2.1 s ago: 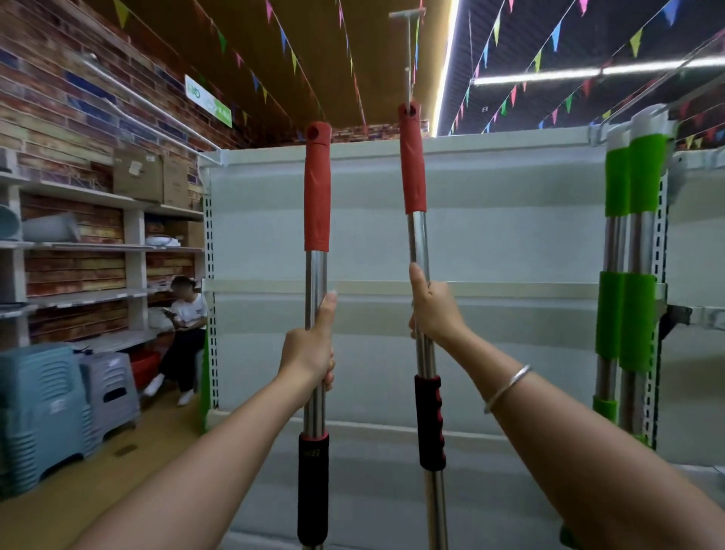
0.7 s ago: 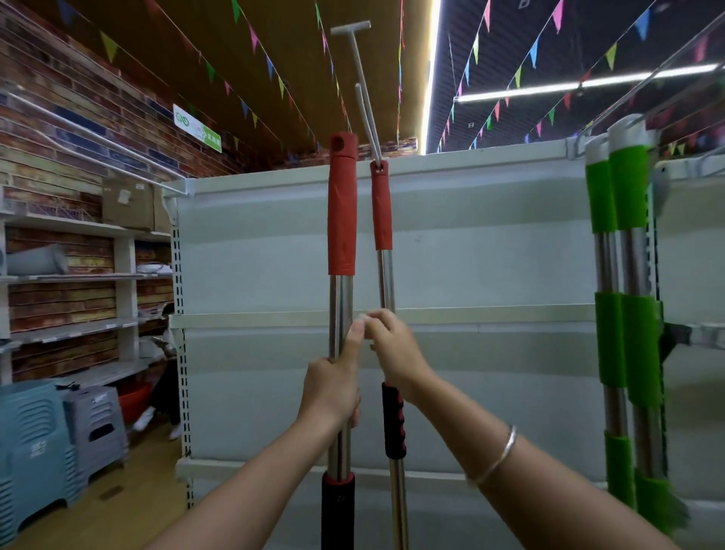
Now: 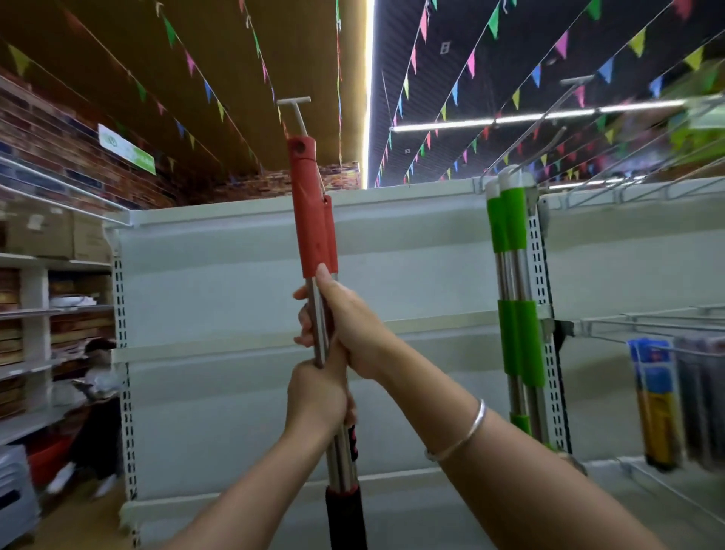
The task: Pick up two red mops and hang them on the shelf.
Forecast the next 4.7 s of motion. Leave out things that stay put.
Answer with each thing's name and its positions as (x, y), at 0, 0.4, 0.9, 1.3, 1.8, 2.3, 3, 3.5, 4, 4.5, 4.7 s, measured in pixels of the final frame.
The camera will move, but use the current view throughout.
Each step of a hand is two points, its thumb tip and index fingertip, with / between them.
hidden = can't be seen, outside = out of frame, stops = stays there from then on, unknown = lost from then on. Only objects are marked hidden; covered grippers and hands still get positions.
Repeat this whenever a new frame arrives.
red-handled mop with black grip: (328, 380) (336, 356) (327, 332) (328, 333) (331, 335) (330, 334) (333, 345) (339, 350) (337, 357) (337, 392) (337, 392)
left hand: (338, 336)/(349, 381) (346, 311)/(360, 353) (337, 293)/(348, 336) (338, 295)/(347, 335) (338, 301)/(347, 336) (335, 300)/(344, 336) (341, 299)/(343, 335) (347, 299)/(346, 332) (346, 312)/(348, 342) (398, 349)/(404, 346) (480, 403)/(492, 422)
right hand: (315, 265)/(294, 298) (322, 246)/(302, 289) (316, 231)/(295, 274) (315, 236)/(297, 277) (318, 236)/(306, 275) (313, 235)/(301, 268) (317, 235)/(318, 242) (324, 243)/(321, 254) (319, 251)/(321, 267) (398, 320)/(398, 336) (504, 395)/(504, 413)

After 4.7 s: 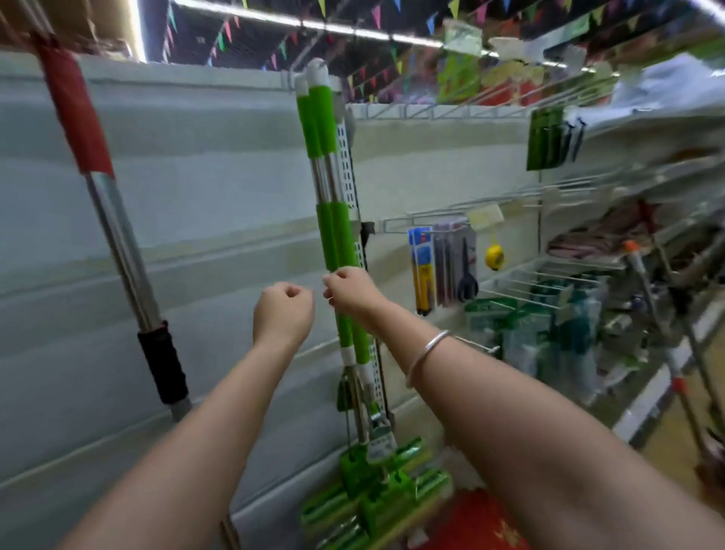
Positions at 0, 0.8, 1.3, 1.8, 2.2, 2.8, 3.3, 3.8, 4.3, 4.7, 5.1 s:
red-handled mop with ribbed grip: (683, 312) (683, 312) (683, 312) (683, 312) (683, 312) (671, 303) (656, 297) (673, 293) (714, 280) (692, 282) (674, 307)
orange and white tipped mop: (671, 363) (671, 363) (671, 363) (671, 363) (671, 363) (671, 363) (671, 363) (671, 363) (671, 363) (627, 332) (623, 352)
left hand: (302, 290)/(314, 303) outside outside outside outside (691, 271)/(699, 272) (670, 259)/(662, 259) (688, 250)/(678, 253) outside/(717, 243) (667, 249)/(656, 253) (648, 264)/(642, 268)
right hand: (323, 280)/(323, 294) outside outside outside outside (700, 281)/(696, 283) (666, 273)/(658, 274) (683, 268)/(682, 273) outside/(724, 251) (708, 249)/(709, 251) (696, 274)/(691, 278)

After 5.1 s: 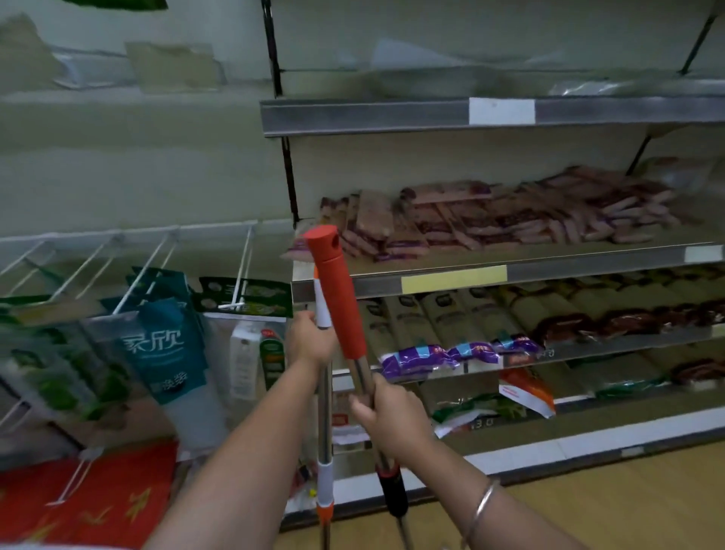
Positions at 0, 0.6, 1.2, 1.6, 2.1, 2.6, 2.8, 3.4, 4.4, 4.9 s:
red-handled mop with ribbed grip: (374, 414) (374, 408) (336, 446) (116, 504) outside outside outside outside outside outside
orange and white tipped mop: (325, 420) (326, 422) (258, 502) outside outside hidden outside outside outside outside
left hand: (342, 320)/(328, 321) (344, 341)/(342, 349) (268, 392)/(258, 414) outside unknown
right hand: (349, 395)/(358, 395) (343, 379)/(357, 380) (291, 456)/(305, 442) outside unknown

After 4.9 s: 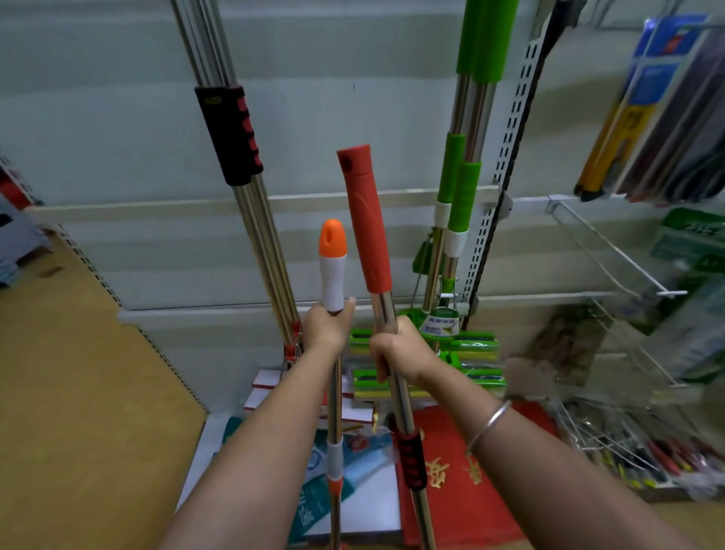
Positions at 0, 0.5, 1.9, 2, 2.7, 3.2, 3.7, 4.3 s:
red-handled mop with ribbed grip: (395, 369) (416, 328) (509, 409) (526, 433) hidden hidden outside outside
orange and white tipped mop: (334, 391) (352, 351) (373, 228) stops
left hand: (353, 295)/(345, 315) (366, 268)/(359, 280) (563, 355)/(546, 375) (597, 371)/(580, 400) unknown
right hand: (372, 353)/(376, 365) (396, 314)/(403, 318) (479, 448)/(483, 452) (491, 470)/(511, 491) outside outside (64, 177)/(81, 149) (94, 149)/(96, 128)

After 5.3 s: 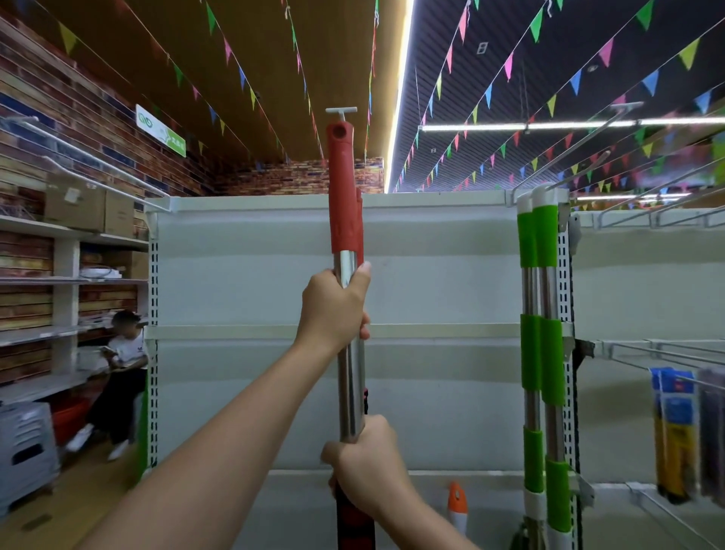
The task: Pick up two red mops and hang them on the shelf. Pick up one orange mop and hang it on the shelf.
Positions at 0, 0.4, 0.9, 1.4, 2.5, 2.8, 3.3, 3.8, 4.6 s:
red-handled mop with ribbed grip: (351, 363) (352, 363) (353, 366) (352, 382) (336, 390) (358, 329) stops
orange and white tipped mop: (457, 510) (457, 510) (457, 510) (457, 510) outside outside outside outside outside
left hand: (365, 258)/(362, 283) (365, 263)/(364, 282) (365, 268)/(363, 289) (369, 332)/(364, 352) (358, 359)/(342, 361) (415, 420)/(401, 382) outside outside outside
right hand: (329, 456)/(346, 452) (328, 437)/(343, 429) (332, 427)/(342, 422) (336, 402)/(342, 407) outside outside outside outside outside

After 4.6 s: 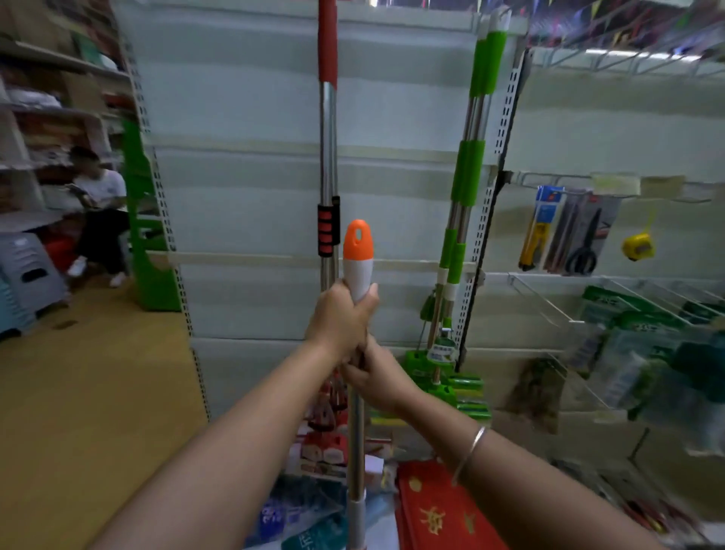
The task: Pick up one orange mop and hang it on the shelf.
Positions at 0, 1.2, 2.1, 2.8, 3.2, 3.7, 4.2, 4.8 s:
red-handled mop with ribbed grip: (327, 227) (327, 227) (327, 227) (327, 227) (327, 227) (327, 227) (327, 227) (302, 161)
orange and white tipped mop: (357, 391) (82, 134) (82, 121) (119, 131) (143, 139) (157, 146) (155, 153) (155, 153)
left hand: (374, 283)/(366, 296) outside outside (105, 1)/(106, 24) (140, 54)/(133, 60) (147, 60)/(144, 70) (214, 130)/(208, 112) (337, 154)/(317, 144)
right hand: (338, 363)/(341, 336) (27, 64)/(46, 71) (33, 53)/(56, 65) (90, 77)/(105, 85) (116, 87)/(123, 85) (138, 94)/(144, 94) (193, 151)/(190, 150) (326, 184)/(327, 187)

